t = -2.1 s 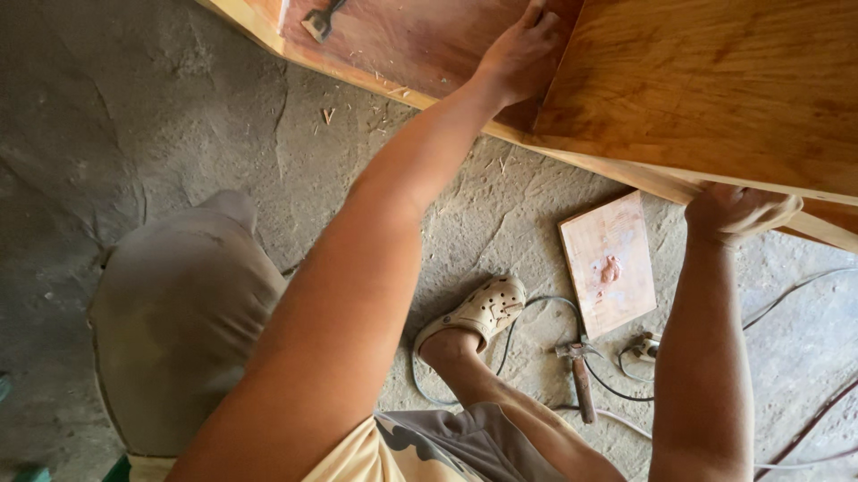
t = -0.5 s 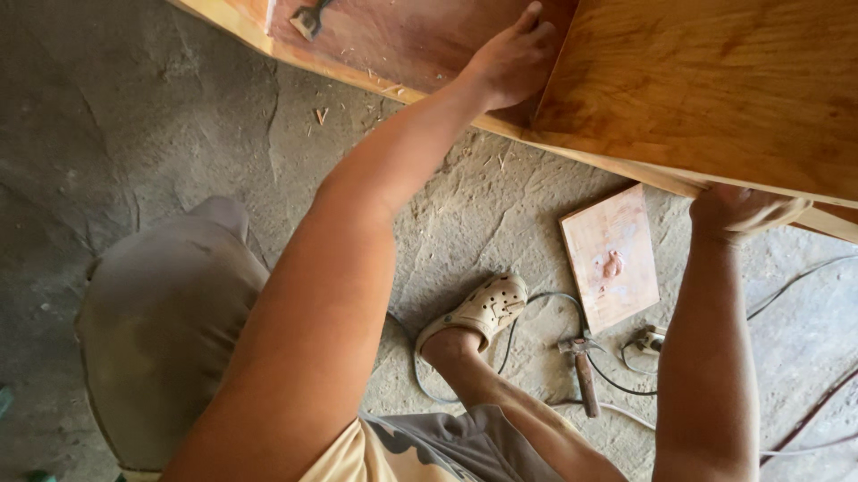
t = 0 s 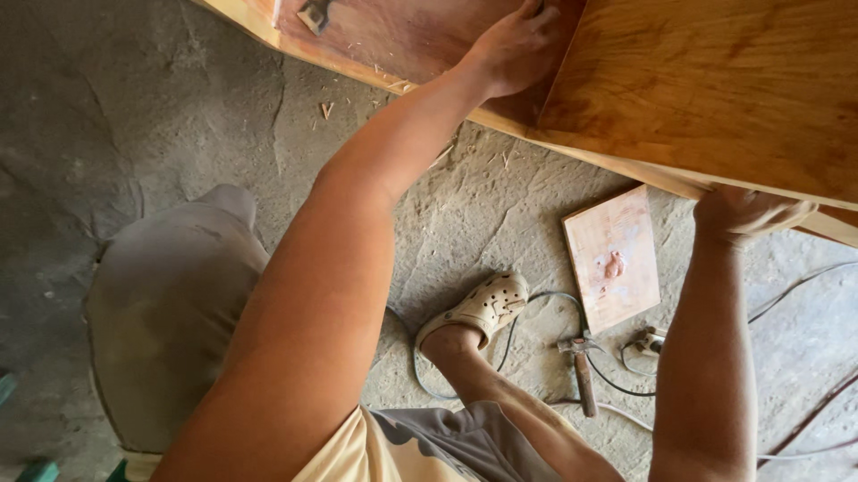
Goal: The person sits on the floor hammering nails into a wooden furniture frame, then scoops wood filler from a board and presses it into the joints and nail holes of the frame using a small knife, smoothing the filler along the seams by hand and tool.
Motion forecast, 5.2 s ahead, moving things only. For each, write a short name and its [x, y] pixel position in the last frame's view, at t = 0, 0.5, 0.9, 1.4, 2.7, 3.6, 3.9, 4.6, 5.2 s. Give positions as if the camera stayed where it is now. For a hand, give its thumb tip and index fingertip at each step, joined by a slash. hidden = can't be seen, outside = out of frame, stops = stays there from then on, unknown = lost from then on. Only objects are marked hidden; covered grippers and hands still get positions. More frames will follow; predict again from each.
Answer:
small dark knife: hidden hidden hidden hidden hidden [434, 149] [485, 240] [589, 304] [591, 315]
left hand: [545, 61]/[550, 51] [545, 57]/[550, 49] [546, 70]/[549, 62] [509, 50]/[509, 51] [489, 131]/[487, 137] [416, 150]/[419, 147] [487, 225]/[488, 223] [469, 269]/[471, 261] [469, 259]/[471, 248]
right hand: [740, 159]/[782, 149] [735, 163]/[778, 148] [743, 158]/[788, 149] [743, 156]/[786, 150] [749, 157]/[765, 157] [654, 218]/[664, 214] [502, 252]/[504, 232] [578, 320]/[584, 310] [576, 330]/[596, 318]

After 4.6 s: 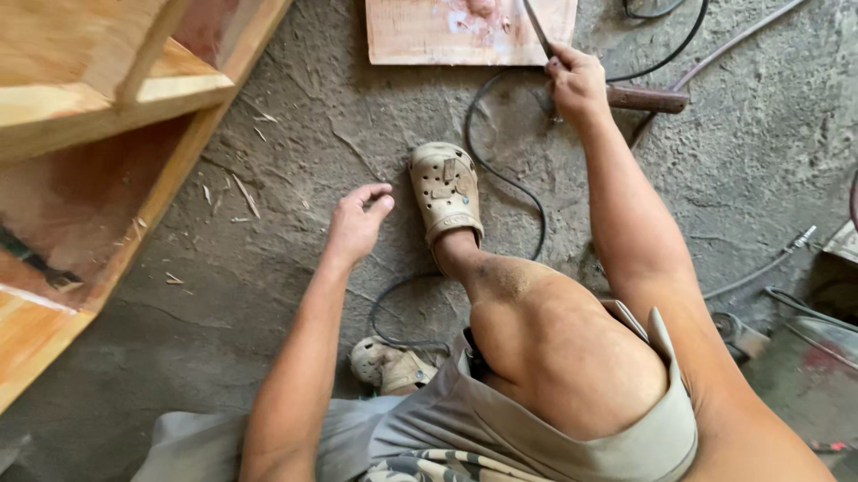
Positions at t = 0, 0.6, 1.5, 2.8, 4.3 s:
small dark knife: [539, 32] [551, 39] [383, 135] [192, 15] [208, 18]
left hand: [390, 199]/[389, 186] [376, 198]/[372, 183] [195, 205]/[151, 182] [195, 149]/[156, 140] [203, 148]/[158, 137]
right hand: [548, 61]/[544, 42] [559, 71]/[559, 35] [418, 126]/[410, 117] [184, 0]/outside [206, 8]/outside

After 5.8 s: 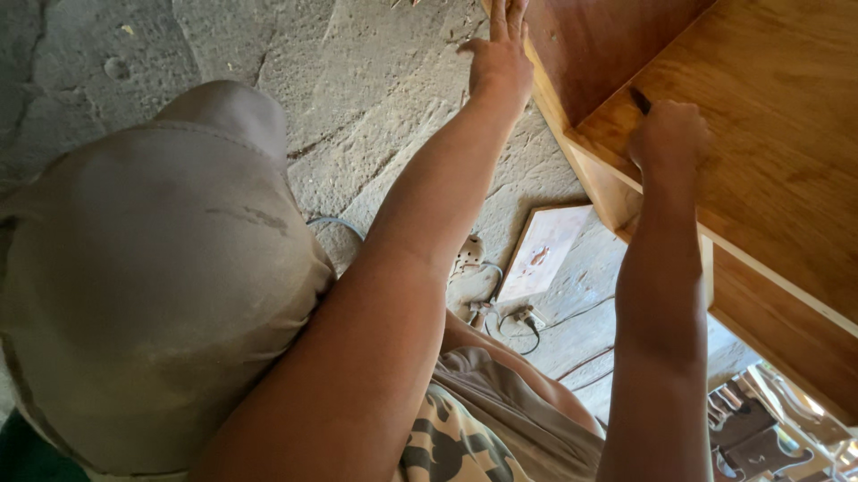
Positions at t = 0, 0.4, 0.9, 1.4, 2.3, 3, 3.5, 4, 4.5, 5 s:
small dark knife: [641, 100] [642, 104] [655, 86] [613, 116] [598, 135] [599, 190] [594, 328] [581, 335] [579, 390] [504, 345]
left hand: [506, 70]/[520, 22] [494, 77]/[519, 22] [508, 66]/[523, 21] [514, 67]/[522, 21] [502, 77]/[518, 24] [502, 60]/[510, 17] [491, 51]/[504, 8] [474, 70]/[502, 8] [530, 65]/[575, 40] [484, 195]/[479, 185]
right hand: [646, 129]/[653, 127] [650, 127]/[659, 124] [655, 116]/[665, 111] [624, 127]/[621, 119] [617, 154]/[619, 149] [608, 227]/[608, 208] [598, 361]/[604, 340] [591, 370]/[596, 348] [566, 419]/[572, 405] [491, 349]/[494, 342]

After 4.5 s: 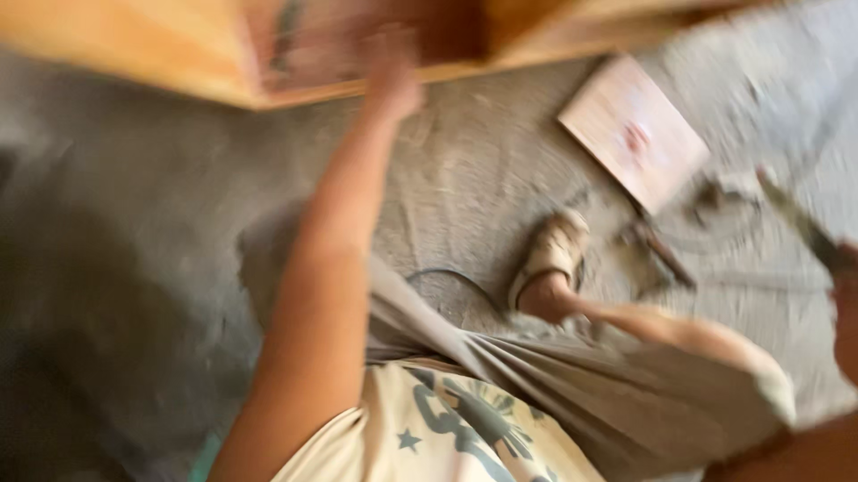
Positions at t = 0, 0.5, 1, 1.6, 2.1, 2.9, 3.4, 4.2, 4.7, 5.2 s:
small dark knife: [803, 224] [674, 249] [568, 184] [502, 186] [502, 168] [511, 173] [513, 162] [566, 163] [630, 171] [636, 198]
wooden-handled claw hammer: [661, 252] [661, 252] [654, 255] [609, 334] [698, 349] hidden hidden hidden hidden hidden
left hand: [408, 75]/[412, 28] [482, 166]/[480, 163] [561, 191]/[566, 198] [503, 175]/[507, 181] [499, 169]/[497, 176] [505, 188]/[496, 181] [509, 176]/[499, 172] [569, 172]/[564, 180] [537, 151]/[540, 133] [536, 161]/[541, 131]
right hand: [817, 271]/[816, 248] [656, 264]/[660, 255] [659, 257]/[661, 250] [606, 342]/[611, 328] [676, 354]/[684, 334] [728, 215]/[734, 213] unknown

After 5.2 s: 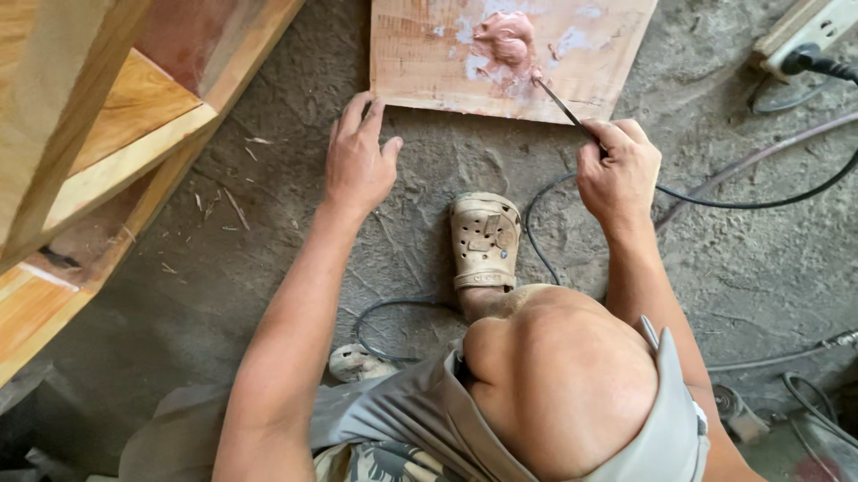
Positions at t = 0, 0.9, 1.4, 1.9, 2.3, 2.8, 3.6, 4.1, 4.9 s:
small dark knife: [570, 115] [555, 110] [508, 106] [444, 96] [263, 101] [244, 114] [227, 65] [220, 95] [224, 89]
left hand: [399, 144]/[380, 100] [404, 156]/[380, 97] [407, 161]/[378, 97] [434, 168]/[418, 106] [251, 177]/[236, 165] [240, 184]/[167, 152] [254, 193]/[171, 153] stops
right hand: [595, 140]/[587, 120] [590, 134]/[577, 110] [537, 135]/[527, 110] [476, 124]/[464, 103] [304, 121]/[288, 103] [282, 132]/[271, 121] [261, 86]/[259, 93] [255, 92]/[247, 94] [252, 84]/[257, 90]

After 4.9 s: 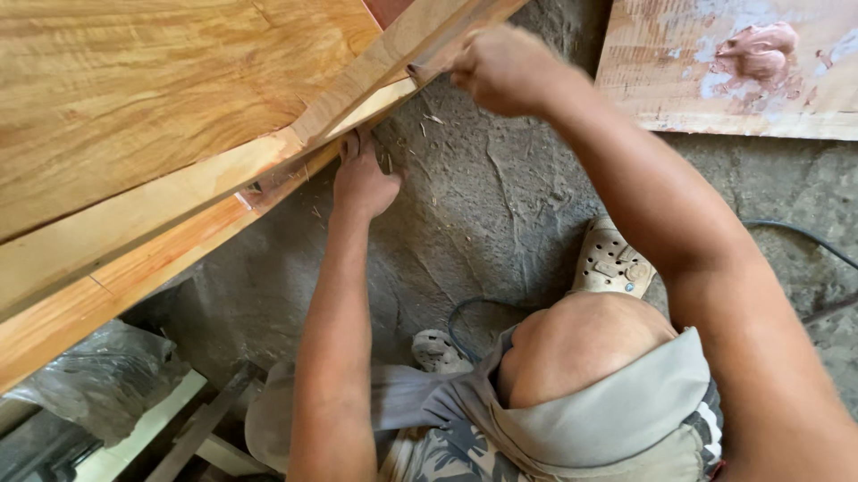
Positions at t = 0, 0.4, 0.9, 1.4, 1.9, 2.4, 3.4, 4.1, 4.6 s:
small dark knife: [429, 67] [436, 84] [440, 85] [438, 54] [424, 60] [437, 103] [433, 102] [424, 92] hidden
right hand: [454, 67]/[453, 73] [464, 95]/[467, 98] [471, 93]/[461, 86] [465, 66]/[452, 64] [463, 72]/[457, 79] [471, 131]/[457, 111] [457, 143]/[449, 116] [442, 121]/[434, 97] [444, 51]/[445, 57]

